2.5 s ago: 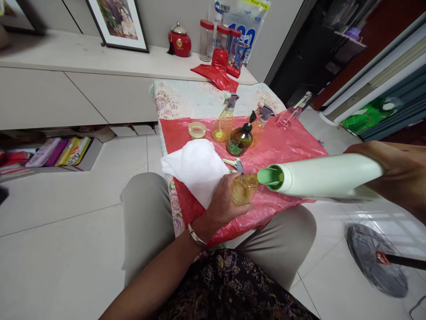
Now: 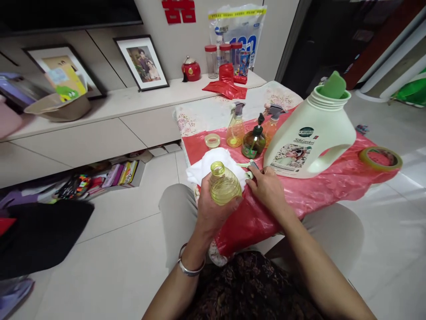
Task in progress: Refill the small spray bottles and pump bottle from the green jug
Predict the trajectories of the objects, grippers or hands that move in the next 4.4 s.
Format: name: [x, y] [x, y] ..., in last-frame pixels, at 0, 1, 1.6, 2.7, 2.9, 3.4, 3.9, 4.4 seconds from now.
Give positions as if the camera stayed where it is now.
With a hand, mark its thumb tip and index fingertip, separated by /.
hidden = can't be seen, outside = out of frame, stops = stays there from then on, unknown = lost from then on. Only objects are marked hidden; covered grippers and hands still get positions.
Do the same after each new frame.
yellow ribbed spray bottle: [224, 185] [232, 193] [238, 191] [257, 187] [259, 185] [262, 187] [265, 186] [266, 182]
grey and pale green trigger spray head: [250, 169] [251, 172] [277, 143] [291, 133] [277, 152] [280, 158] [284, 155] [281, 150]
left hand: [241, 195]/[218, 174] [247, 206]/[228, 182] [253, 204]/[235, 178] [267, 201]/[254, 175] [269, 198]/[255, 173] [269, 200]/[258, 174] [275, 200]/[262, 175] [277, 193]/[260, 170]
right hand: [248, 179]/[249, 167] [257, 175]/[259, 169] [283, 157]/[291, 142] [289, 154]/[303, 141] [276, 169]/[285, 150] [272, 179]/[276, 169] [274, 177]/[292, 135] [278, 169]/[301, 146]

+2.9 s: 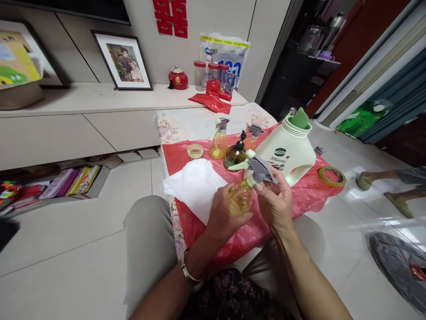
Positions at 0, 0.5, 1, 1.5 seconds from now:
left hand: [248, 212]/[237, 186] [249, 214]/[239, 188] [254, 214]/[243, 189] [256, 207]/[241, 184]
right hand: [255, 184]/[264, 167] [252, 194]/[255, 184] [254, 192]/[269, 153] [258, 185]/[276, 164]

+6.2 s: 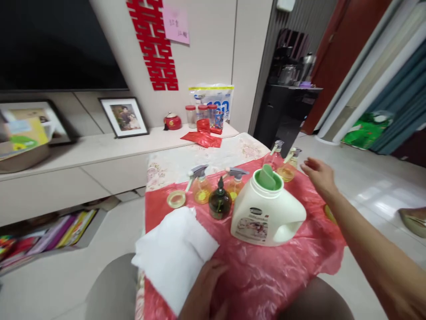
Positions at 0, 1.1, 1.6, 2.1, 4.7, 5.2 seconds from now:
yellow ribbed spray bottle: [202, 190] [202, 190] [203, 189] [198, 182] [225, 279] [220, 280]
grey and pale green trigger spray head: [198, 172] [198, 172] [200, 172] [190, 164] [223, 267] [221, 263]
left hand: [218, 298]/[226, 266] [229, 216]/[213, 195] [203, 198]/[194, 182] [204, 184]/[196, 172] [236, 312]/[224, 262] [233, 309]/[215, 261]
right hand: [299, 162]/[303, 159] outside/[267, 295] outside/[260, 310] outside [215, 278]/[218, 248] [210, 285]/[220, 228]

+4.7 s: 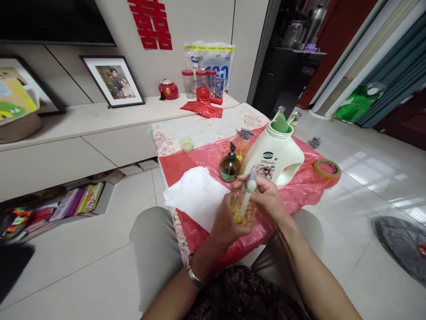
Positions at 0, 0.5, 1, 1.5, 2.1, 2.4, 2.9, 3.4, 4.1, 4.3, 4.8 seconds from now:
pale green detergent jug: [274, 155] [274, 155] [274, 155] [274, 155] [274, 155] [274, 155] [274, 155] [273, 158] [299, 152] [310, 173] [302, 192]
yellow ribbed spray bottle: [242, 207] [237, 209] [231, 207] [233, 212] [233, 223] [234, 244] [230, 238] [230, 223] [230, 217] stops
grey and pale green trigger spray head: [251, 182] [248, 182] [236, 174] [242, 183] [268, 118] [201, 165] [196, 181] stops
left hand: [251, 223]/[240, 197] [248, 221]/[233, 197] [243, 219]/[224, 196] [244, 214]/[226, 196] [244, 235]/[226, 208] [245, 256]/[225, 223] [241, 253]/[221, 220] [237, 230]/[222, 206] [242, 230]/[222, 204] stops
right hand: [243, 193]/[239, 182] [240, 197]/[239, 170] [243, 192]/[246, 169] [233, 199]/[262, 166] [271, 151]/[280, 122] [213, 166]/[213, 154] [209, 184]/[208, 182] [294, 165]/[298, 152] [313, 151]/[322, 152] [325, 168]/[323, 158] [314, 184]/[315, 175]

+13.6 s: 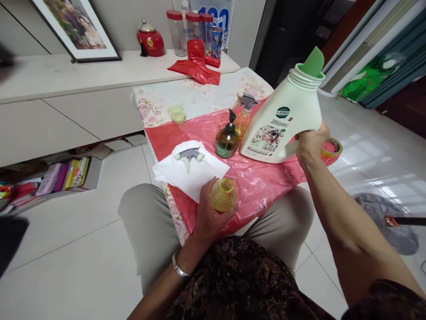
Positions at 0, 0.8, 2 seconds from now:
pale green detergent jug: [283, 116] [274, 120] [274, 120]
yellow ribbed spray bottle: [224, 195] [218, 194] [218, 185]
grey and pale green trigger spray head: [189, 156] [189, 156] [362, 4]
left hand: [236, 205]/[215, 179] [231, 203]/[210, 179] [229, 198]/[209, 171]
right hand: [301, 126]/[306, 123] [291, 164]/[294, 156] [284, 108]/[291, 112]

